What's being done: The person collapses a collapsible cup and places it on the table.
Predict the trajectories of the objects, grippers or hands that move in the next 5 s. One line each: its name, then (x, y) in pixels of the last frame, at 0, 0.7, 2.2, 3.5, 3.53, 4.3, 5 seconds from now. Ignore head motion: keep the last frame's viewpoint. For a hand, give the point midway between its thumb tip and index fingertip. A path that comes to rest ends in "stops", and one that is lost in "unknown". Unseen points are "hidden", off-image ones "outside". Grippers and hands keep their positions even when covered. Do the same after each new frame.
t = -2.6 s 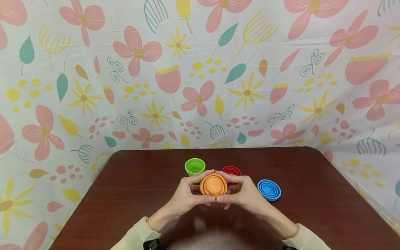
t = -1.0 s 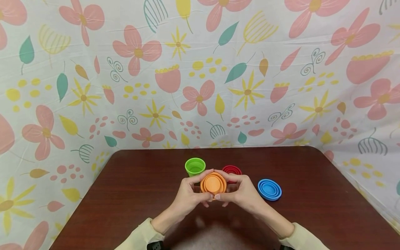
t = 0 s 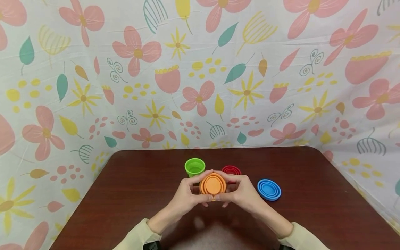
orange collapsible cup: (213, 186) (213, 185) (216, 184) (215, 185) (215, 185) (215, 196) (215, 199)
left hand: (221, 184) (219, 182) (217, 177) (219, 184) (219, 184) (220, 195) (216, 195)
right hand: (219, 184) (221, 182) (225, 178) (224, 184) (224, 184) (221, 195) (221, 198)

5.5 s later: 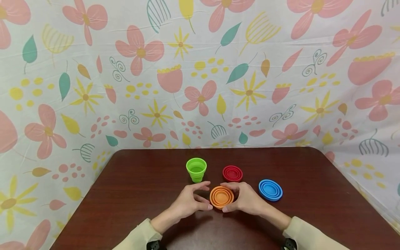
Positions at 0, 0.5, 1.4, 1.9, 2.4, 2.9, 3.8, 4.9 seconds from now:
left hand: (218, 194) (220, 194) (222, 195) (222, 194) (220, 199) (202, 184) (196, 169) (198, 167)
right hand: (227, 197) (231, 196) (232, 197) (234, 193) (228, 200) (221, 183) (213, 169) (207, 168)

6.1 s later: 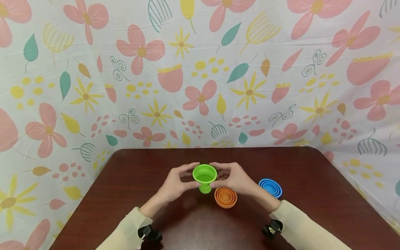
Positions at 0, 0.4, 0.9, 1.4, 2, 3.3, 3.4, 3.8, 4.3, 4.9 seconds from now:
green collapsible cup: (204, 177) (212, 183) (214, 189) (214, 191) (216, 193) (213, 193) (213, 193) (215, 194) (215, 192) (217, 195)
left hand: (207, 174) (213, 180) (215, 185) (216, 186) (215, 187) (212, 181) (211, 181) (213, 183) (213, 181) (217, 182)
right hand: (216, 175) (223, 180) (226, 186) (226, 187) (228, 185) (230, 183) (230, 183) (229, 184) (230, 182) (230, 181)

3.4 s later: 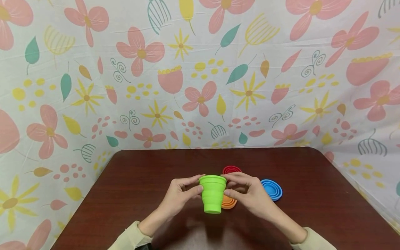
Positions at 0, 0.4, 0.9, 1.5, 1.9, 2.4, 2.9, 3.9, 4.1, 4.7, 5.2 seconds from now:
left hand: (211, 182) (212, 183) (212, 182) (216, 183) (218, 184) (218, 187) (219, 186) (217, 188) (217, 187) (217, 183) (218, 182)

